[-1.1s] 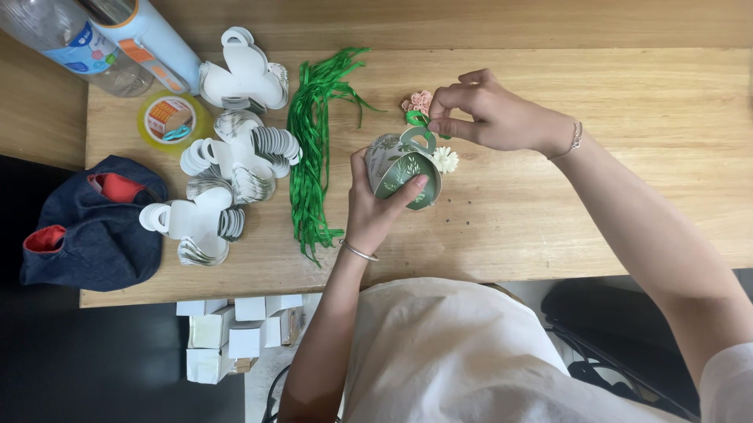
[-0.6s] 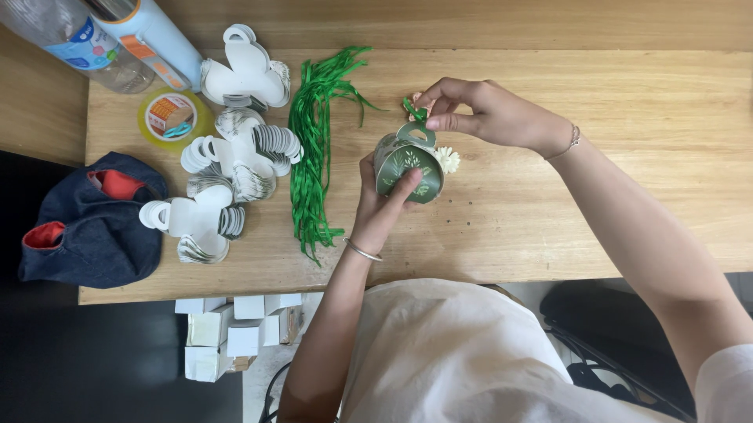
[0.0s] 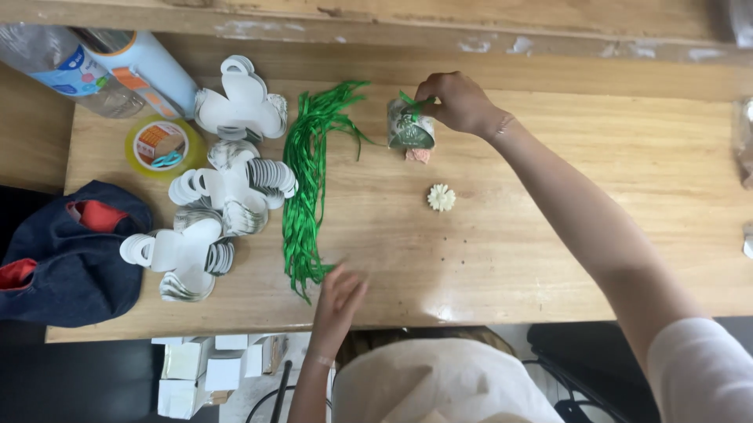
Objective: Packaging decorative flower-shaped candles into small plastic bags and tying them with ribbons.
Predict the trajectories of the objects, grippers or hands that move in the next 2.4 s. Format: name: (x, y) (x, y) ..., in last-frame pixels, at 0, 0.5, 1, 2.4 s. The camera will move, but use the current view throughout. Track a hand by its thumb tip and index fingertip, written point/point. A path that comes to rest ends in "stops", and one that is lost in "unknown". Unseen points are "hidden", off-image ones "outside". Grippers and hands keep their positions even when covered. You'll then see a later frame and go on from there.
green floral gift box with ribbon: (411, 125) (393, 94) stops
left hand: (361, 289)/(343, 266) (334, 360)/(313, 351) (334, 345)/(318, 328) outside
right hand: (419, 112)/(416, 105) (398, 78)/(399, 65) (417, 106)/(428, 69) outside

